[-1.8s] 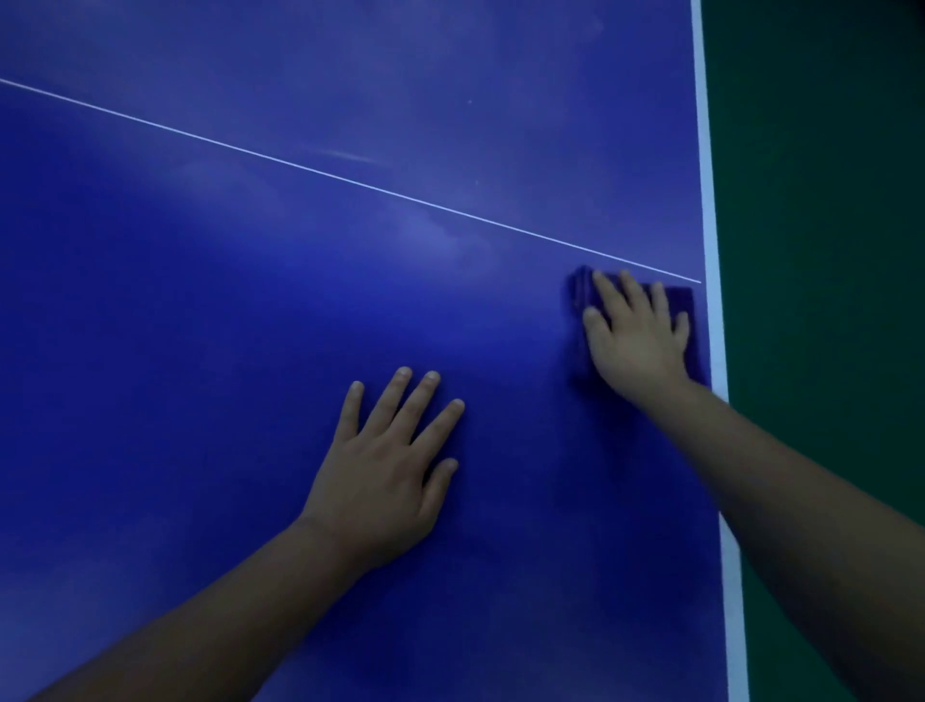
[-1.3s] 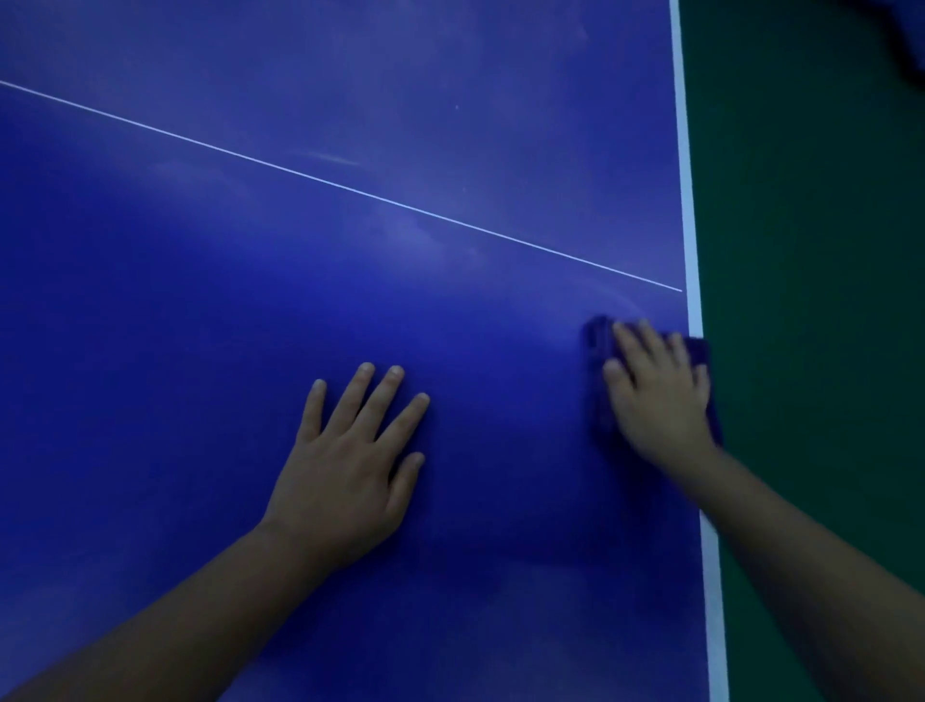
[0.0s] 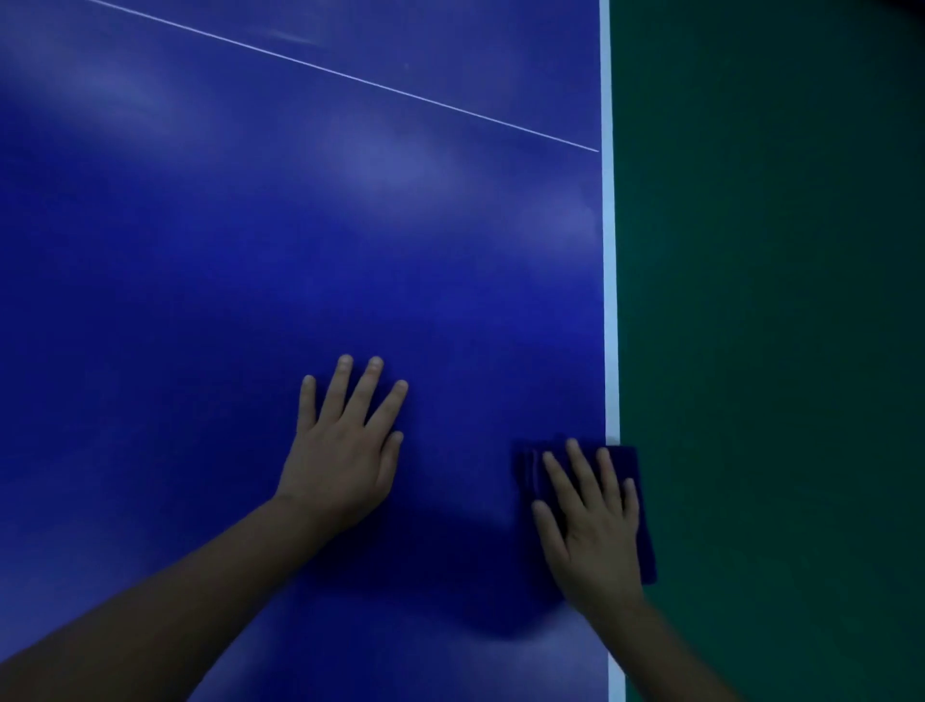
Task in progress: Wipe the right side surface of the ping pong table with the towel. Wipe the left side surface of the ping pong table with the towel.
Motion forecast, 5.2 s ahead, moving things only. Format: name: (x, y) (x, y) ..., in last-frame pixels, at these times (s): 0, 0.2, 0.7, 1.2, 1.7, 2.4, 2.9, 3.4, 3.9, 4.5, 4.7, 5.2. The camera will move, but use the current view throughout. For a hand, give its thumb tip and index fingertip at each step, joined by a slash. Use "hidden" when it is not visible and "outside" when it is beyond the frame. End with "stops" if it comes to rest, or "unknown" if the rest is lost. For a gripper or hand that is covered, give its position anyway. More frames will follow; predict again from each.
folded purple towel: (590, 514) (563, 604) outside outside (864, 512) (921, 163) outside outside outside outside outside outside
left hand: (395, 433)/(394, 386) (417, 486)/(414, 434) outside/(549, 677) outside (846, 485)/(850, 490) (902, 116)/(885, 136) outside outside outside outside outside outside
right hand: (540, 497)/(546, 459) (486, 633)/(505, 550) outside outside (905, 531)/(888, 499) outside outside outside outside outside outside outside

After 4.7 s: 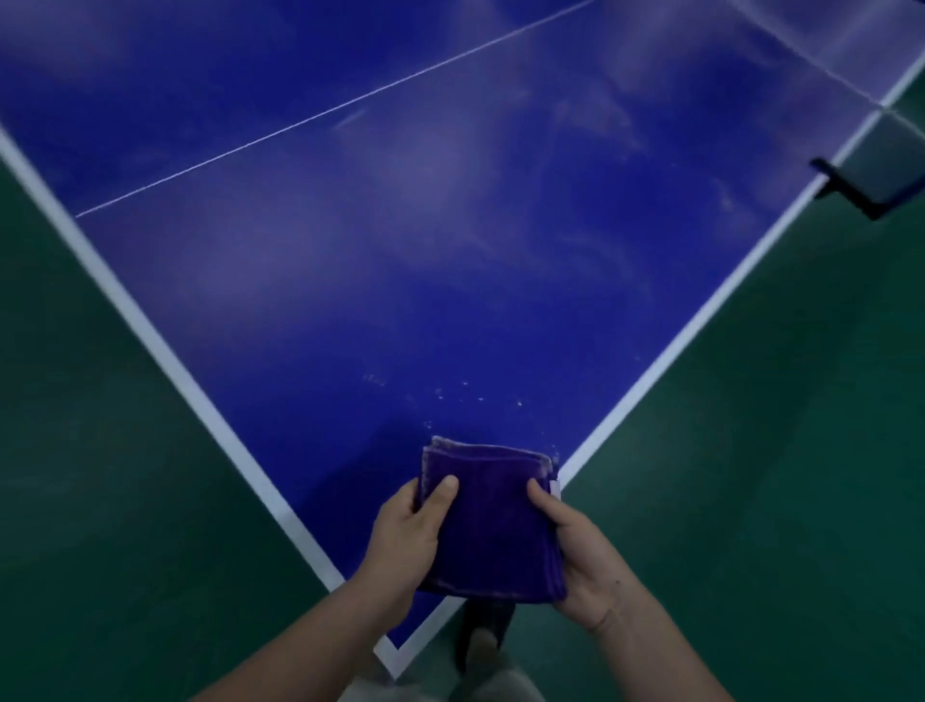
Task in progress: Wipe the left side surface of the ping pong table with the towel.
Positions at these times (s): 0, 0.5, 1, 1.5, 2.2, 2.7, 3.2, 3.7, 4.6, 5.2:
folded purple towel: (490, 521) (479, 450) (454, 462) (441, 489) (410, 503) (406, 442) (366, 428) (330, 382) (226, 304) (264, 279)
left hand: (451, 471)/(461, 476) (425, 474)/(411, 460) (334, 524)/(305, 494) (327, 548)/(294, 514) (324, 535)/(283, 504) (285, 499)/(240, 478) (284, 485)/(231, 472) (239, 429)/(189, 419) (218, 365)/(144, 358) (219, 342)/(133, 331)
right hand: (521, 485)/(488, 496) (485, 425)/(490, 384) (405, 465)/(412, 421) (395, 497)/(397, 449) (380, 540)/(355, 501) (385, 481)/(355, 457) (348, 471)/(314, 451) (303, 416)/(282, 392) (186, 331)/(164, 303) (235, 309)/(213, 290)

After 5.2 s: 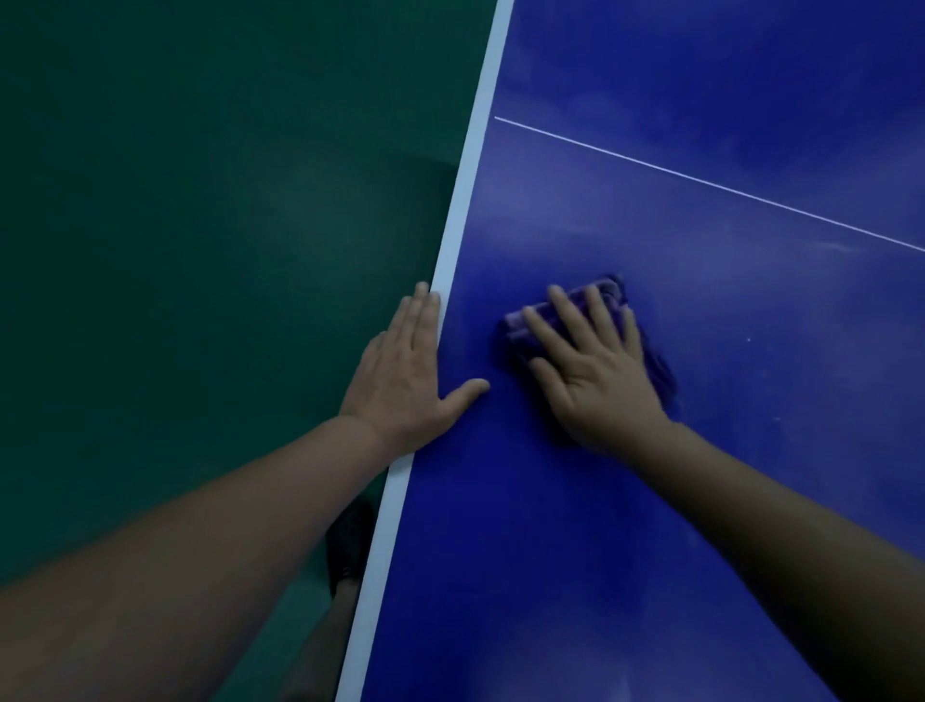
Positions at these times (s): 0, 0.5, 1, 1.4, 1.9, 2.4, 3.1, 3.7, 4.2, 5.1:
folded purple towel: (590, 358) (610, 320) (600, 261) (559, 236) (626, 287) (683, 298) (687, 220) (661, 327) (671, 442) (671, 465)
left hand: (488, 383)/(430, 288) (499, 337)/(449, 247) (511, 309)/(462, 222) (510, 310)/(462, 224) (510, 309)/(464, 228) (554, 333)/(529, 262) (557, 336)/(535, 268) (557, 342)/(533, 274) (551, 345)/(536, 278) (553, 495)/(528, 410)
right hand: (533, 360)/(528, 310) (556, 320)/(552, 275) (547, 251)/(544, 210) (506, 224)/(505, 180) (575, 268)/(574, 230) (638, 272)/(640, 233) (642, 183)/(653, 153) (610, 315)/(603, 271) (612, 440)/(602, 386) (614, 441)/(618, 386)

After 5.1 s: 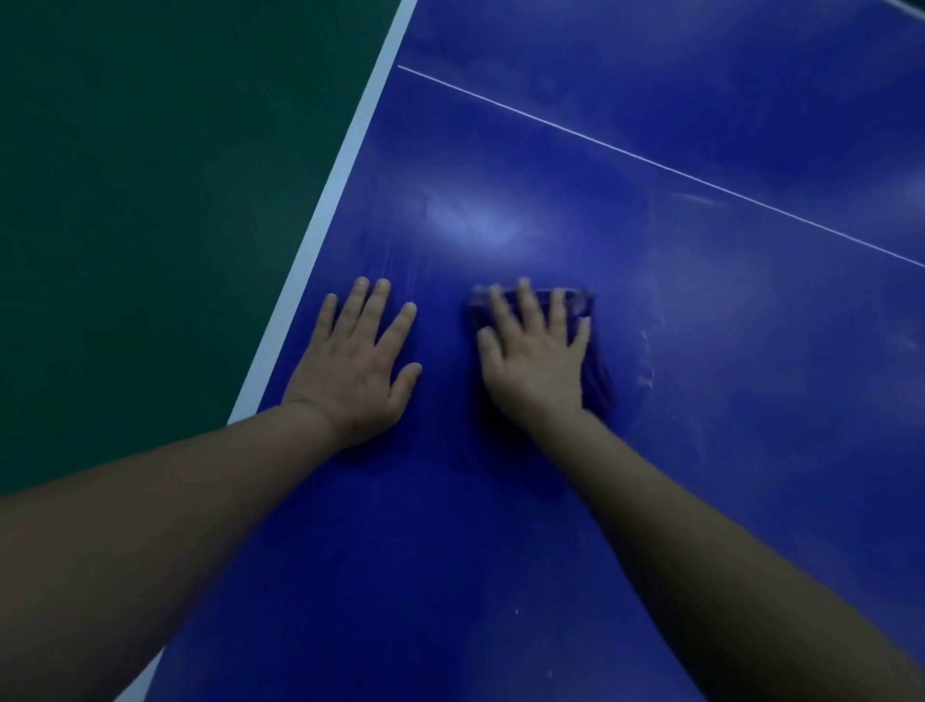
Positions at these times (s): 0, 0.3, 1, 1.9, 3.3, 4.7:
folded purple towel: (538, 355) (574, 427) (520, 490) (546, 658) outside (703, 405)
left hand: (416, 362)/(405, 297) (409, 428)/(398, 359) (385, 527)/(381, 440) (368, 658)/(367, 559) (483, 612)/(472, 532) (547, 419)/(552, 368)
right hand: (484, 329)/(493, 286) (525, 441)/(509, 393) (458, 459)/(478, 403) (481, 628)/(490, 556) outside/(568, 659) (685, 364)/(696, 342)

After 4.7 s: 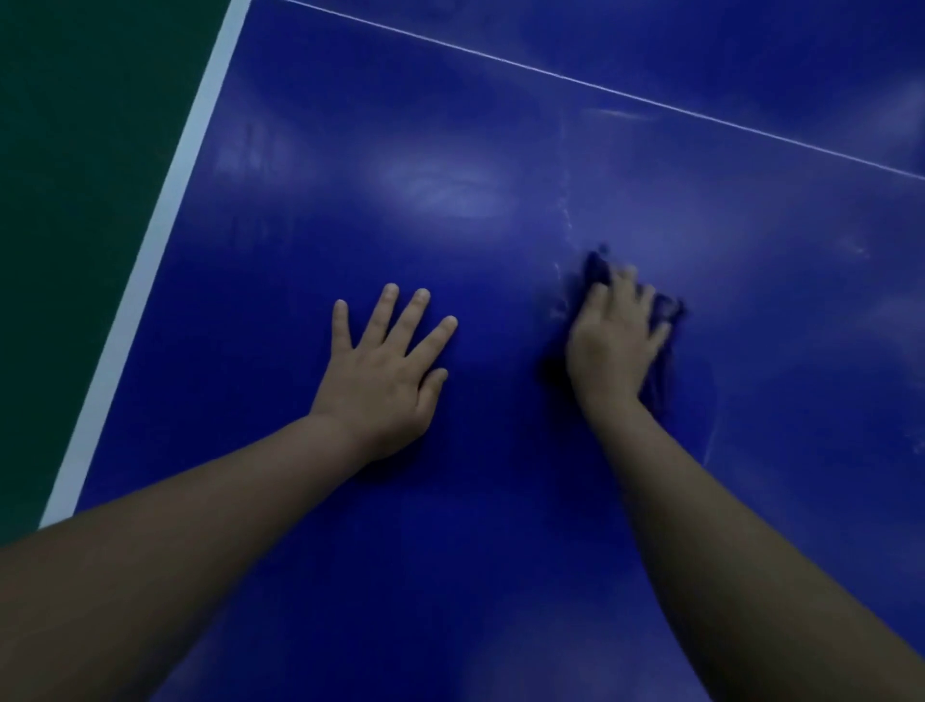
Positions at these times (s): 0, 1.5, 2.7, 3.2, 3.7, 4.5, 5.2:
folded purple towel: (622, 333) (626, 261) (663, 197) (653, 212) (640, 142) (692, 245) (616, 219)
left hand: (443, 363)/(448, 309) (492, 220)/(491, 177) (525, 168)/(497, 122) (540, 180)/(512, 131) (558, 196)/(538, 150) (595, 245)/(567, 198) (574, 287)/(538, 240)
right hand: (596, 291)/(613, 268) (576, 272)/(583, 228) (628, 188)/(620, 166) (610, 220)/(598, 188) (596, 129)/(595, 96) (649, 269)/(629, 232) (577, 246)/(551, 209)

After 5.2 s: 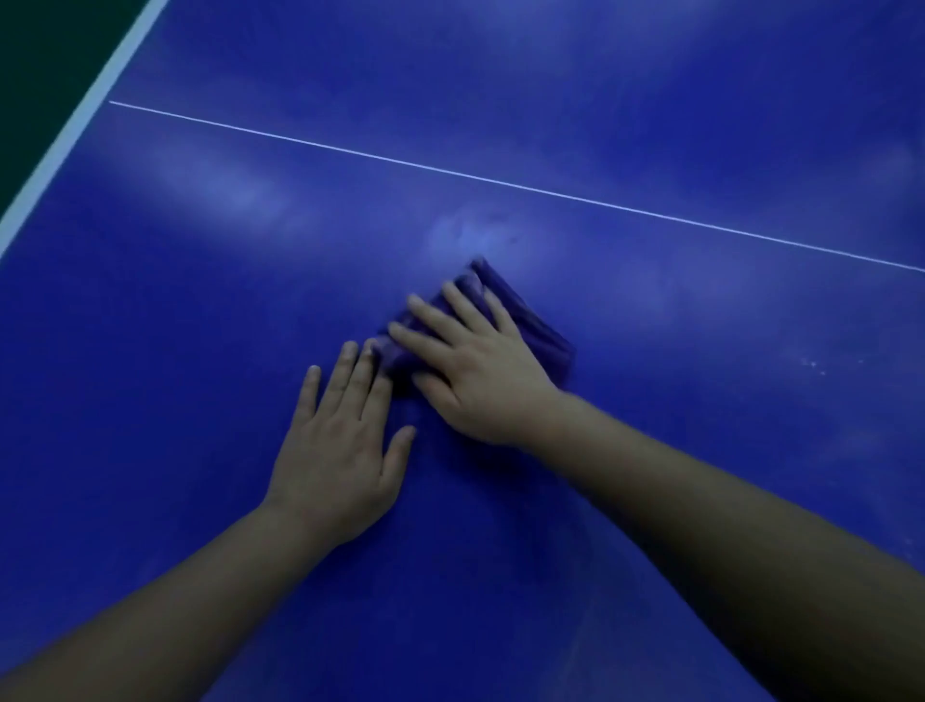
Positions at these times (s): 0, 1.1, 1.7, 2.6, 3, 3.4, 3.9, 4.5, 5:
folded purple towel: (471, 339) (606, 391) (598, 521) outside outside outside outside outside outside
left hand: (407, 426)/(379, 363) (417, 442)/(397, 371) (426, 483)/(405, 406) outside/(397, 626) outside outside outside outside outside
right hand: (416, 374)/(395, 327) (542, 384)/(539, 333) (534, 539)/(529, 464) (566, 700)/(548, 607) outside outside outside outside outside

